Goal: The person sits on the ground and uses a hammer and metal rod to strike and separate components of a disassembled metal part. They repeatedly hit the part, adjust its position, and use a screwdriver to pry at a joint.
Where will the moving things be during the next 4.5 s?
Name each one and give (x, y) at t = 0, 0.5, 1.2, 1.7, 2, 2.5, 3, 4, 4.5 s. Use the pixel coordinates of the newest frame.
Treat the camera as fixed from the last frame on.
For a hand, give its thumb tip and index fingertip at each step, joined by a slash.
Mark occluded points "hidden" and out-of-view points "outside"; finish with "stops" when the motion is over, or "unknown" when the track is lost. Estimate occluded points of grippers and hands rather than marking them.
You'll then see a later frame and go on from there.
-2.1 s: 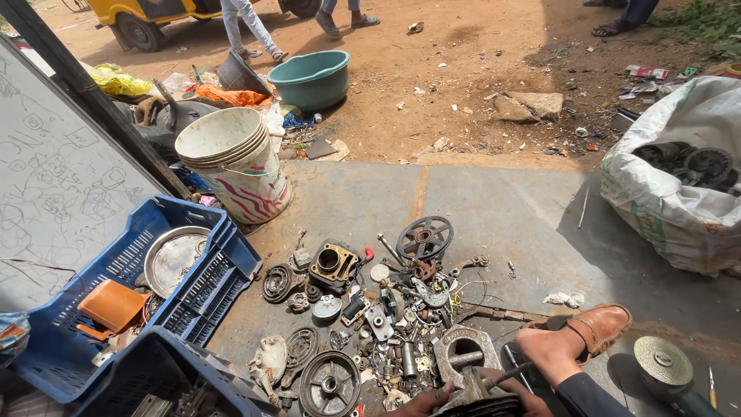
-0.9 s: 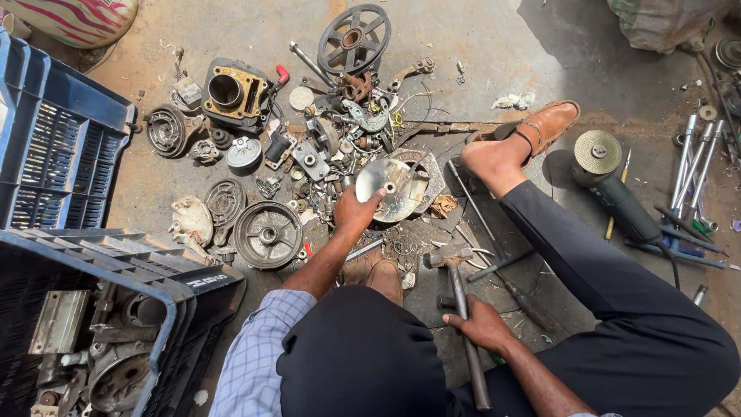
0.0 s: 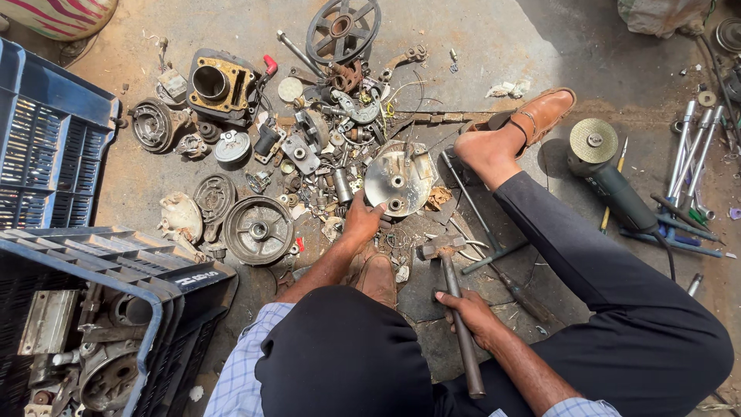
metal-handled hammer: (456, 297) (455, 298) (453, 294) (447, 284) (447, 286) (446, 289) (446, 290) (443, 294) (442, 296)
steel chisel rod: (342, 243) (342, 243) (342, 243) (342, 243) (332, 247) (336, 253) (359, 191) (361, 176) (357, 267)
left hand: (385, 203)/(368, 188) (382, 205)/(377, 194) (374, 211)/(362, 196) (302, 296)/(302, 282) (344, 259)/(347, 248) (340, 254)/(341, 247) (361, 196)/(356, 180) (369, 189)/(362, 185) (369, 239)/(366, 229)
right hand: (438, 296)/(442, 303) (437, 295)/(440, 302) (437, 292)/(444, 302) (431, 279)/(436, 289) (431, 281)/(437, 290) (430, 285)/(436, 294) (429, 286)/(437, 297) (426, 292)/(435, 303) (426, 293)/(433, 304)

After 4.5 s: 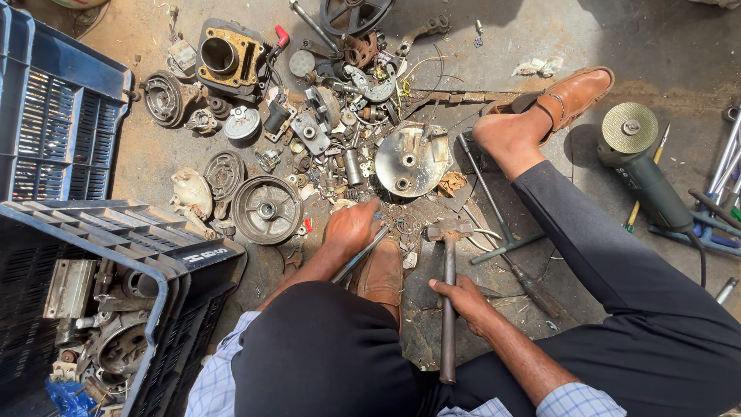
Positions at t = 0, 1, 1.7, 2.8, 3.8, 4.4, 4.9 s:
round ribbed metal hub plate: (411, 161) (411, 162) (410, 162) (386, 149) (394, 169) (393, 171) (403, 159)
left hand: (376, 225)/(374, 214) (399, 193)/(403, 181) (393, 205)/(401, 184) (358, 163)/(359, 152) (360, 190)/(363, 177) (360, 190)/(366, 180) (385, 165)/(390, 157)

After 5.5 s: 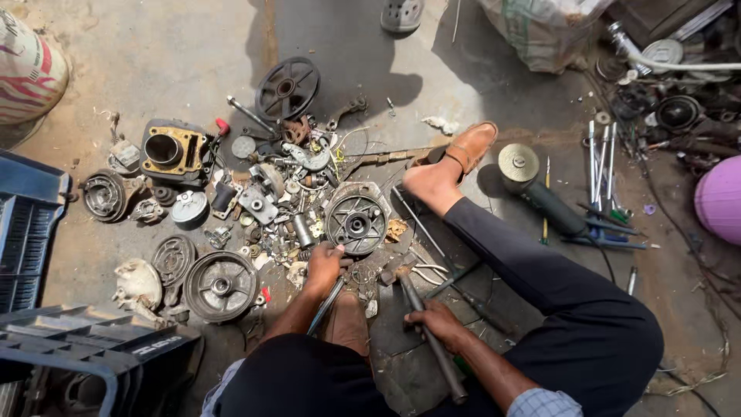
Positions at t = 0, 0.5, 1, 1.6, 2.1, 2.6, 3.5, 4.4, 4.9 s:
metal-handled hammer: (421, 315) (408, 296) (408, 302) stops
T-handle socket wrench: (425, 232) (425, 232) (425, 232) (420, 230) (417, 241) (383, 271) (369, 235) (379, 268) (432, 259)
left hand: (342, 243)/(337, 242) (342, 246)/(334, 236) (336, 247)/(321, 233) (337, 247)/(324, 234) (336, 248)/(319, 231) (343, 216)/(333, 187) (329, 209)/(324, 195) (327, 211)/(321, 197) (324, 220)/(309, 205)
right hand: (406, 318)/(411, 319) (405, 311)/(422, 310) (474, 292)/(481, 284) (450, 279)/(464, 275) (442, 275)/(454, 272) (421, 314)/(432, 318) (403, 245)/(417, 245) (410, 302)/(420, 303) (451, 292)/(459, 285)

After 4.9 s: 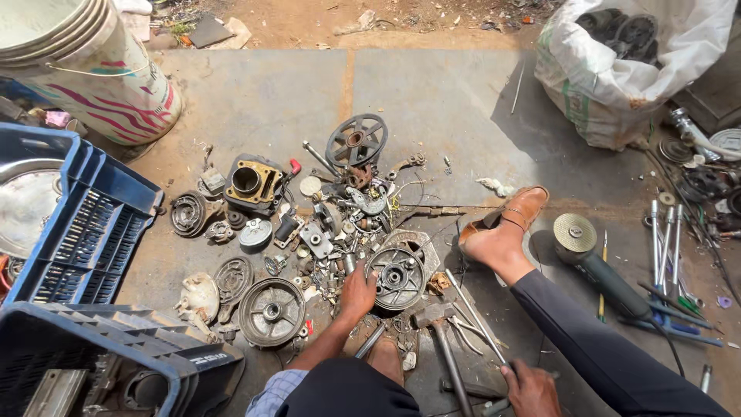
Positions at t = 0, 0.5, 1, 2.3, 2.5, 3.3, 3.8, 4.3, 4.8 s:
long screwdriver with green handle and yellow shaft: hidden outside outside outside outside (476, 331) (461, 312) (441, 289) (422, 277)
left hand: (377, 266)/(364, 250) (380, 293)/(358, 272) (383, 303)/(358, 283) (379, 302)/(357, 282) (388, 292)/(362, 273) (398, 309)/(369, 250) (400, 309)/(373, 245) stops
right hand: (497, 360)/(506, 355) (500, 376)/(502, 369) (653, 304)/(653, 294) outside (568, 414)/(584, 410) (498, 358)/(488, 330) (498, 338)/(484, 317) (477, 306)/(473, 299) (448, 278)/(450, 271)

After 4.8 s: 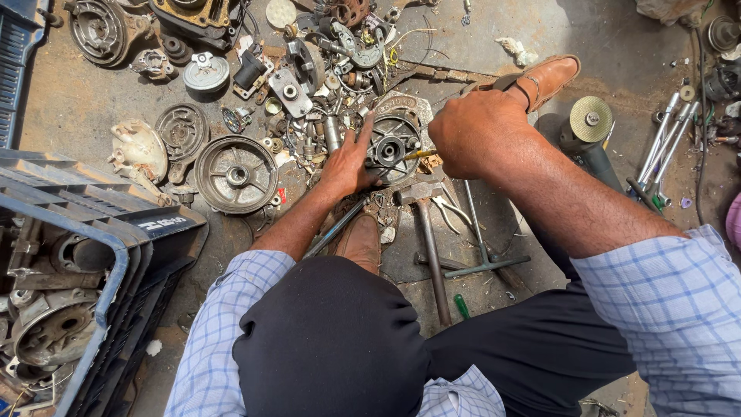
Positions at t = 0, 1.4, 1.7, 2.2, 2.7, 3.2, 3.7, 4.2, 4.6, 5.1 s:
round ribbed metal hub plate: (389, 149) (399, 131) (401, 131) (401, 132) (412, 135) stops
metal-handled hammer: (430, 237) (430, 237) (430, 237) (430, 237) (430, 237) (430, 237) (422, 215) (492, 202) (568, 231) (611, 246)
long screwdriver with green handle and yellow shaft: (446, 151) (505, 139) (497, 134) (499, 143) (442, 132) (503, 155) (478, 160) (492, 173) (498, 172) (505, 170)
left hand: (386, 184)/(367, 107) (380, 128)/(362, 120) (383, 132)/(361, 118) (382, 135)/(362, 120) (421, 159)/(426, 124) (445, 151)/(480, 134) (433, 150)/(466, 130) (436, 162)/(475, 140) (438, 161)/(480, 139) (443, 159)/(482, 138)
right hand: (463, 156)/(465, 147) (502, 166)/(499, 151) (499, 163)/(500, 151) (513, 171)/(509, 161) (432, 131)/(432, 85) (490, 163)/(496, 161) (403, 234)/(414, 227) (472, 229)/(480, 212) (562, 274)/(552, 254) (594, 290)/(567, 268)

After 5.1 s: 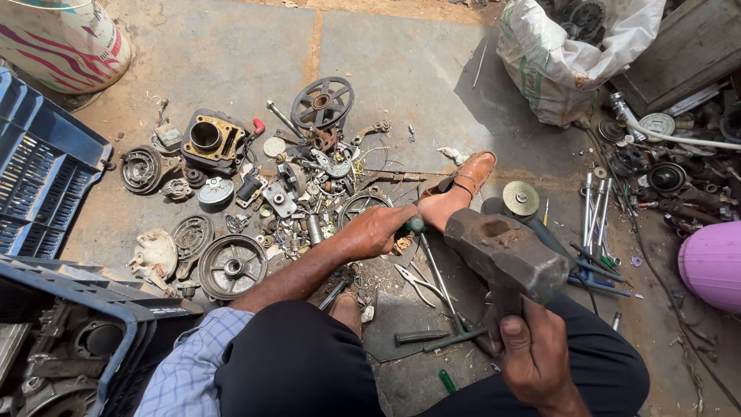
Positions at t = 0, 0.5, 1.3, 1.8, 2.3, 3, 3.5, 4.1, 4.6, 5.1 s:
round ribbed metal hub plate: (366, 218) (366, 218) (366, 218) (366, 218) (366, 218) (366, 218) (366, 218) (349, 212) (355, 213) (356, 212)
metal-handled hammer: (507, 276) (512, 273) (507, 281) (474, 261) (459, 257) (487, 262) (426, 316) (404, 277) stops
long screwdriver with green handle and yellow shaft: (408, 224) (409, 227) (413, 228) (408, 230) (407, 226) (396, 210) (395, 201) (392, 204) (406, 214) (421, 217)
left hand: (391, 232)/(415, 213) (401, 238)/(416, 226) (402, 234)/(422, 222) (398, 238)/(416, 227) (395, 233)/(416, 222) (394, 218)/(405, 201) (380, 214)/(394, 194) (377, 220)/(384, 196) (345, 186)/(332, 191) (346, 189)/(333, 186)
right hand: (502, 312)/(488, 302) (499, 301)/(488, 304) (499, 315)/(490, 316) (483, 302)/(485, 302) (481, 296)/(485, 291) (490, 299)/(480, 306) (410, 309)/(414, 317) (399, 215)/(403, 203) (422, 225)/(421, 221) (435, 226)/(429, 221)

